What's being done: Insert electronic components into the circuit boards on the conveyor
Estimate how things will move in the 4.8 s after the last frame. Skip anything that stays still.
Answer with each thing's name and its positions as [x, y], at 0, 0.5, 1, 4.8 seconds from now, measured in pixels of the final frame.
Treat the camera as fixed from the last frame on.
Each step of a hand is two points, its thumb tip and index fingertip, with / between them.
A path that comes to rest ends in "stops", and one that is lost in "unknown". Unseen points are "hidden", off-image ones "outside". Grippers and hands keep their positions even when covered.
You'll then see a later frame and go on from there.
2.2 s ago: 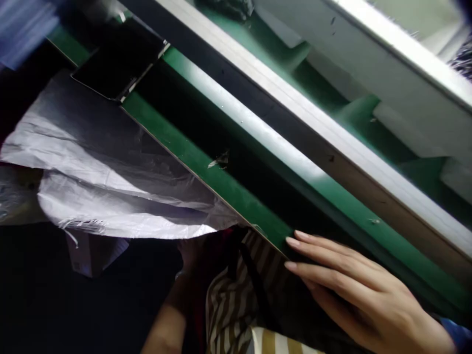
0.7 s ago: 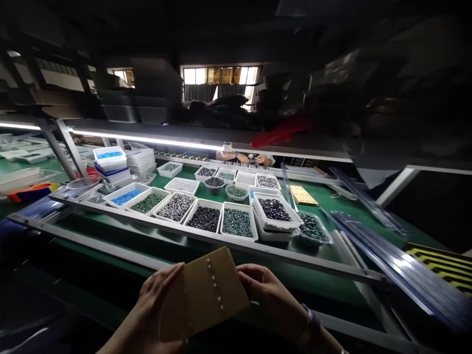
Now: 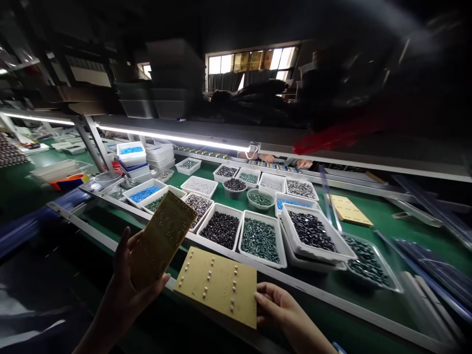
tan circuit board: [218, 285] [219, 278] [219, 280] [275, 313]
tan circuit board: [161, 241] [156, 246] [151, 251] [198, 269]
right hand: [252, 291]/[250, 296] [246, 287]/[248, 291] [247, 286]/[246, 292] outside

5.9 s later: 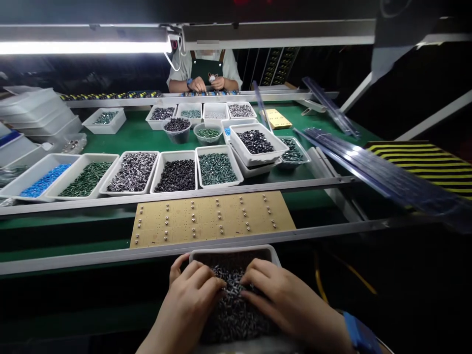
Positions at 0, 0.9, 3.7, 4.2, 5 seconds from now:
white tray of grey-black capacitors: [233, 300] [244, 289] hidden hidden [237, 287]
left hand: [223, 284]/[224, 287] [234, 283]/[240, 292] [125, 242]/[130, 238] stops
right hand: [245, 294]/[240, 289] [277, 256]/[269, 251] unknown

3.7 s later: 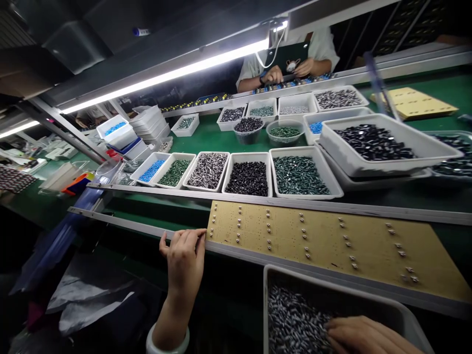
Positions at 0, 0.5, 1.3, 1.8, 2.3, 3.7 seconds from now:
white tray of grey-black capacitors: hidden hidden [335, 345] [335, 342] [337, 344] [345, 344]
left hand: [203, 236]/[207, 234] [205, 235]/[211, 234] [203, 233]/[208, 233] [205, 234]/[208, 233] [204, 235]/[208, 233] [349, 339]/[350, 345]

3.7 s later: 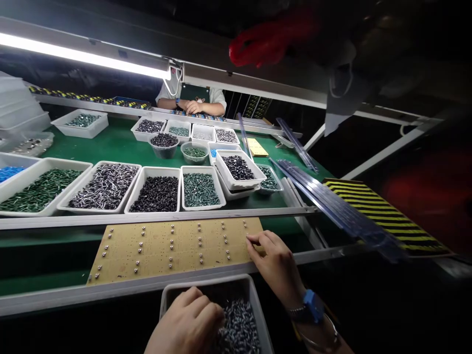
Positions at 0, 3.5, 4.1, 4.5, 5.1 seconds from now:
white tray of grey-black capacitors: [218, 323] [215, 310] [216, 313] [218, 315] [216, 318]
left hand: [219, 317]/[221, 320] [114, 268]/[120, 253] [212, 321]/[214, 323] [216, 316]/[213, 324] [216, 314]/[213, 323]
right hand: [250, 240]/[248, 243] [243, 262]/[237, 254] [249, 227]/[245, 228] stops

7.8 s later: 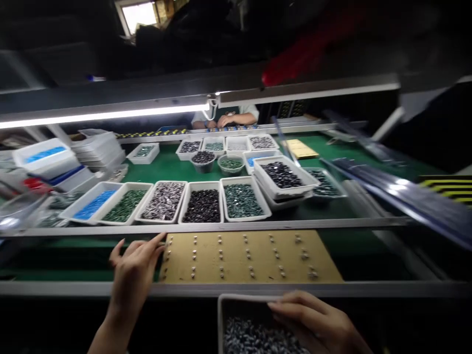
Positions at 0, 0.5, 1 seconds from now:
white tray of grey-black capacitors: [269, 331] [281, 331] [281, 332]
left hand: [164, 245]/[168, 234] [280, 332]/[273, 349] [289, 351]/[285, 353]
right hand: [285, 316]/[271, 308] [277, 240]/[273, 242] [277, 242]/[270, 244]

